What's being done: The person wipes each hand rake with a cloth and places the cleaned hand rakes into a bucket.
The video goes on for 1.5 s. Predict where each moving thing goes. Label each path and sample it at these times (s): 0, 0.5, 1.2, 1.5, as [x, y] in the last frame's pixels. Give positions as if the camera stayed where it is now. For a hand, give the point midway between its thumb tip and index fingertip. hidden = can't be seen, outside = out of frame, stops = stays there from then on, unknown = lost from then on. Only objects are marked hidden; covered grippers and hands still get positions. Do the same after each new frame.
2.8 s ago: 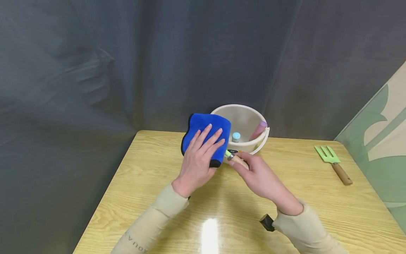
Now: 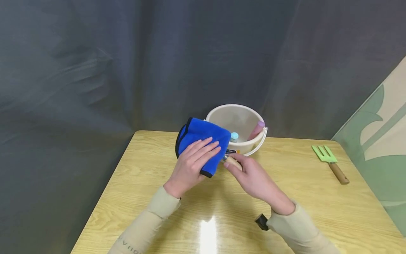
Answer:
left hand: [223, 158] [210, 155] [218, 156] [229, 162]

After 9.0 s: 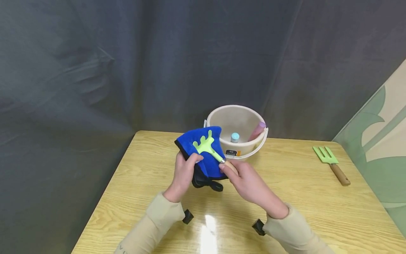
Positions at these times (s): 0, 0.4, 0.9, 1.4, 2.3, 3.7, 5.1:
blue cloth with black trim: [203, 155] [211, 155] [195, 151] [192, 142] [208, 151] [212, 150] [196, 145]
green hand rake with wooden handle: [223, 162] [222, 155] [222, 163] [220, 169] [222, 157] [220, 154] [218, 163]
left hand: [205, 150] [214, 162] [186, 134] [189, 134] [214, 160] [212, 151] [194, 141]

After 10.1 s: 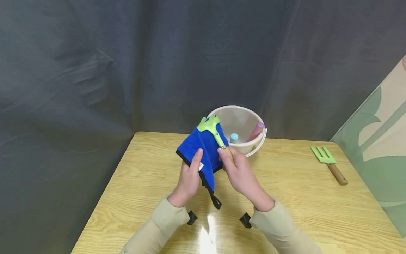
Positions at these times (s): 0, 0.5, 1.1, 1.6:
blue cloth with black trim: [202, 150] [195, 145] [189, 144] [186, 142]
green hand rake with wooden handle: [223, 147] [231, 138] [240, 130] [246, 119]
left hand: [205, 145] [194, 141] [187, 140] [183, 139]
right hand: [225, 156] [234, 148] [247, 137] [255, 125]

